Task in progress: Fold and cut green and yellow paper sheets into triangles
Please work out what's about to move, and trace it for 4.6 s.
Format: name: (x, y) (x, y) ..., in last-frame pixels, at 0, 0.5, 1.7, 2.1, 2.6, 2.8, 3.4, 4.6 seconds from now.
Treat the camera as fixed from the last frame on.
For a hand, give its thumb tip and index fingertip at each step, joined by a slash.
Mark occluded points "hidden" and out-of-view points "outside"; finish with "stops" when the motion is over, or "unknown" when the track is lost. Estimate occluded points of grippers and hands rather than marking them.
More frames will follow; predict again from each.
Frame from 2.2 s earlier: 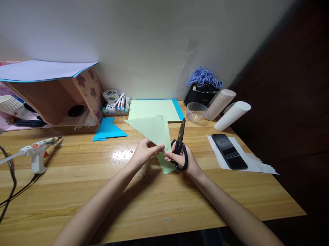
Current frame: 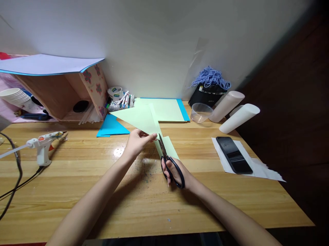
folded green paper triangle: (141, 118) (141, 119) (146, 122) (148, 123) (148, 123) (148, 123) (148, 124) (149, 126)
left hand: (158, 134)/(155, 136) (157, 134)/(154, 137) (161, 138)/(157, 138) (164, 139)/(160, 139) (164, 139)/(160, 140) (163, 140)/(160, 139) (160, 135)/(156, 139) (160, 136)/(157, 140)

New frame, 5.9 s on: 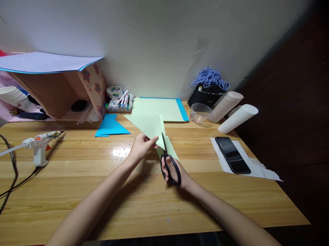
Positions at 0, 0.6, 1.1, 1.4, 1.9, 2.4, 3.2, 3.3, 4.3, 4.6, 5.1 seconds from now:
folded green paper triangle: (149, 126) (150, 126) (153, 130) (154, 129) (156, 130) (155, 132) (157, 130) (157, 131) (157, 132) (159, 134) (159, 134)
black scissors: (168, 159) (168, 158) (170, 156) (171, 156) (171, 156) (171, 156) (172, 157) (172, 156) (172, 156) stops
left hand: (161, 137)/(157, 141) (162, 138)/(158, 142) (164, 140)/(162, 144) (165, 140)/(162, 145) (167, 141)/(163, 146) (167, 142)/(163, 147) (160, 135)/(158, 145) (161, 137)/(158, 146) (162, 137)/(160, 145) (164, 140)/(161, 150) (165, 139)/(162, 150)
right hand: (167, 157)/(163, 166) (165, 157)/(163, 166) (169, 156)/(163, 164) (168, 156)/(164, 164) (170, 154)/(163, 163) (168, 154)/(164, 163) (173, 156)/(165, 163) stops

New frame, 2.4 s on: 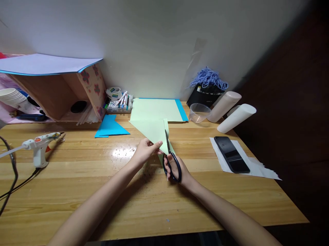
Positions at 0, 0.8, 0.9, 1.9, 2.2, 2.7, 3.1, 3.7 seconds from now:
folded green paper triangle: (155, 132) (156, 130) (157, 131) (157, 132) (158, 134) (159, 134) stops
left hand: (166, 142)/(162, 147) (159, 136)/(158, 145) (161, 137)/(157, 146) (161, 137)/(159, 145) (163, 140)/(160, 150) stops
right hand: (168, 154)/(164, 163) (172, 156)/(164, 163) (172, 155)/(164, 163) (170, 155)/(165, 163) (172, 154)/(166, 165) stops

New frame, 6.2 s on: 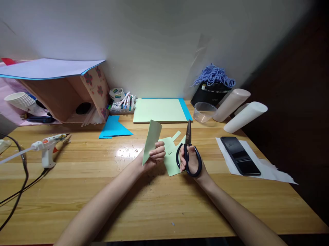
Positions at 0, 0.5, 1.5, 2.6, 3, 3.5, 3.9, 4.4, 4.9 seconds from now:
folded green paper triangle: (151, 139) (153, 140) (145, 138) (140, 140) stops
black scissors: (189, 147) (187, 147) (205, 141) (207, 143) stops
green paper rectangle: (171, 161) (171, 161) (171, 161) (171, 161) (171, 161) (171, 161) (171, 154) (151, 134) (160, 147)
bunch of green paper strips: (177, 140) (177, 140) (177, 140) (179, 140) (173, 146) (171, 146) (177, 144) (182, 139) (188, 141)
left hand: (162, 146)/(156, 147) (161, 144)/(155, 147) (145, 135)/(138, 143) (166, 149)/(165, 149) (164, 150)/(167, 149) (163, 148)/(163, 144) (162, 143)/(159, 138) (147, 128)/(146, 127) (155, 131)/(154, 130)
right hand: (193, 146)/(181, 154) (190, 146)/(181, 155) (204, 143)/(210, 145) (186, 143)/(186, 144) (179, 149)/(176, 146) (178, 151)/(174, 143) (186, 145)/(186, 146) (186, 140)/(187, 129) (172, 152)/(168, 142)

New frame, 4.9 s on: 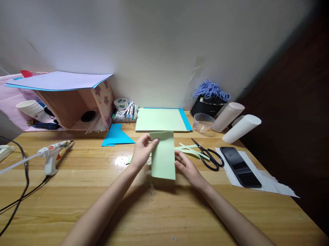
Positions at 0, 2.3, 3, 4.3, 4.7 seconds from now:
folded green paper triangle: (129, 161) (129, 161) (134, 155) (147, 162) (136, 148)
green paper rectangle: (163, 156) (113, 136) hidden (115, 136) (115, 136)
folded blue paper triangle: (118, 137) (93, 135) (121, 135) (134, 162) (139, 141)
left hand: (159, 140)/(158, 139) (98, 136)/(95, 135) (118, 131)/(119, 134) (148, 146)/(150, 151) (144, 151)/(150, 144)
right hand: (174, 161)/(170, 152) (119, 135)/(123, 130) (143, 149)/(149, 141) (156, 154)/(150, 155) (149, 147)/(142, 144)

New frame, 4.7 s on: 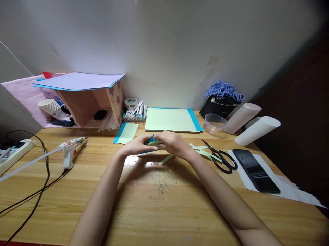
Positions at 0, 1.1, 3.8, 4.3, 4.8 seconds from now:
folded green paper triangle: (155, 144) (155, 143) (174, 123) (176, 121) (178, 119)
folded blue paper triangle: (151, 139) (154, 134) (175, 126) (176, 125) (180, 122)
left hand: (157, 149)/(162, 142) (153, 146)/(156, 139) (284, 230)/(286, 195) unknown
right hand: (160, 145)/(154, 142) (165, 145)/(164, 144) (186, 131)/(187, 133) (187, 126)/(187, 129) (192, 127)/(191, 123)

